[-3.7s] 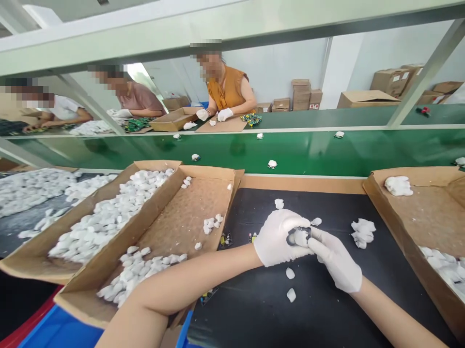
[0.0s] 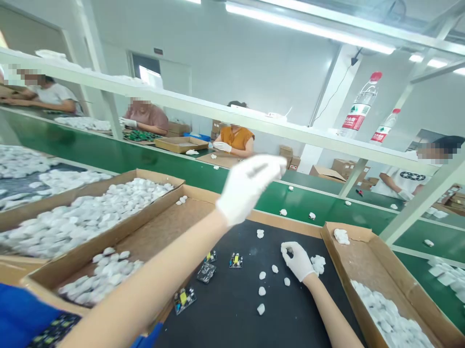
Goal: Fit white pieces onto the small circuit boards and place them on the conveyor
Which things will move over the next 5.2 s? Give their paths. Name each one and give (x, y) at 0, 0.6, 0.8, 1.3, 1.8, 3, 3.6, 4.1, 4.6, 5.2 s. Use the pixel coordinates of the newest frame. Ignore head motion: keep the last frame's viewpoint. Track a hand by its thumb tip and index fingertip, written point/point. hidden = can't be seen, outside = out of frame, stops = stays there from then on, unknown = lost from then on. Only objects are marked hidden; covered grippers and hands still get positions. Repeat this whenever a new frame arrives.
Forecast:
left hand: (279, 184)/(280, 180) (284, 241)/(281, 237) (290, 244)/(285, 240) (282, 235)/(281, 239) (262, 244)/(272, 236) (273, 253)/(286, 250) (263, 246)/(277, 239) (263, 246)/(277, 239) (273, 253)/(286, 248) (279, 256)/(281, 254)
right hand: (284, 251)/(282, 248) (285, 250)/(285, 237) (288, 246)/(285, 241) (292, 242)/(282, 243) (288, 247)/(285, 243) (292, 254)/(289, 254) (294, 253)/(290, 242) (283, 266)/(279, 264) (286, 269)/(282, 269) (287, 260)/(283, 258)

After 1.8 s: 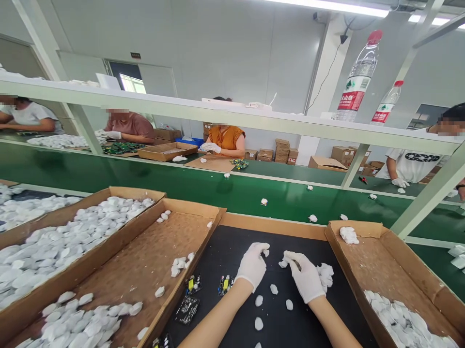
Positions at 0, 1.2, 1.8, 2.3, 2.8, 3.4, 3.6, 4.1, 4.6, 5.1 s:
left hand: (259, 258)/(270, 247) (272, 267)/(287, 263) (259, 260)/(275, 250) (259, 261)/(275, 250) (271, 268)/(286, 260) (279, 270)/(282, 267) (279, 268)/(280, 269) (281, 266)/(279, 265) (283, 271)/(283, 258) (277, 273)/(280, 267)
right hand: (289, 259)/(285, 254) (295, 265)/(291, 266) (297, 264)/(291, 250) (284, 285)/(279, 283) (288, 287)/(284, 287) (289, 274)/(284, 272) (290, 275)/(284, 267) (280, 268)/(276, 258) (278, 267)/(275, 267) (279, 263)/(278, 263)

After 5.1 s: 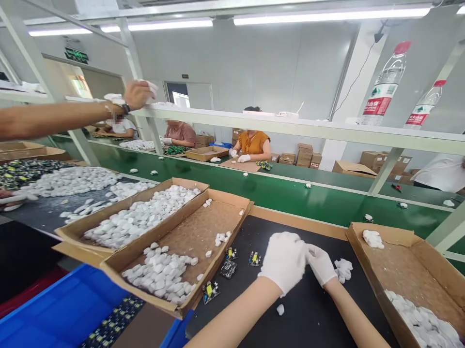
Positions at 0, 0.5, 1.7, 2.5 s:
small circuit board with yellow component: (254, 258) (264, 270) (289, 316) (289, 315)
left hand: (299, 253)/(301, 250) (265, 275)/(263, 262) (299, 331)/(293, 305) (295, 338)/(292, 305)
right hand: (301, 249)/(300, 250) (284, 300)/(289, 294) (308, 311)/(294, 301) (293, 307)/(282, 305)

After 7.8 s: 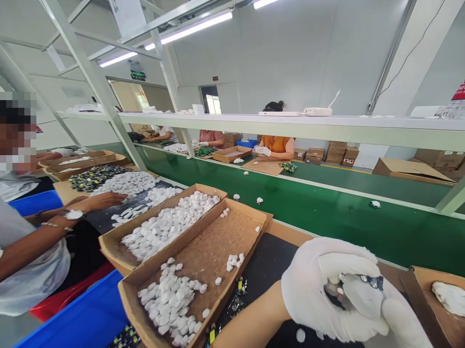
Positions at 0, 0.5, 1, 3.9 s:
small circuit board with yellow component: (360, 292) (356, 280) (375, 263) (356, 255)
left hand: (414, 340)/(383, 279) (388, 319)/(375, 272) (356, 271)/(367, 250) (338, 280)/(351, 255)

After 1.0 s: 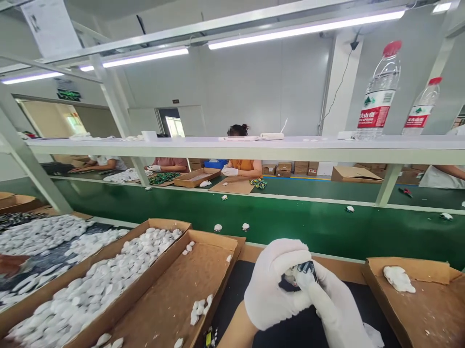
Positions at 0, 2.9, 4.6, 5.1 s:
small circuit board with yellow component: (303, 273) (277, 272) (318, 267) (312, 248)
left hand: (309, 279)/(311, 257) (298, 293)/(305, 265) (258, 265)/(254, 259) (252, 273)/(249, 267)
right hand: (302, 269)/(286, 262) (300, 262)/(284, 279) (323, 251)/(319, 257) (318, 265)/(313, 260)

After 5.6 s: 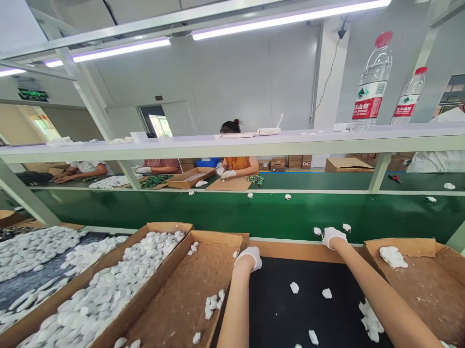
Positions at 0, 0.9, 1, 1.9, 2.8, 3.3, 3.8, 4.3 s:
left hand: (261, 264)/(258, 259) (292, 291)/(287, 276) (300, 302)/(297, 285) (300, 266)/(303, 261) (315, 255)/(313, 244) (313, 265)/(314, 267) unknown
right hand: (324, 236)/(327, 234) (304, 259)/(308, 257) (313, 275)/(319, 275) (315, 301)/(309, 302) (318, 255)/(306, 242) (316, 265)/(308, 239) unknown

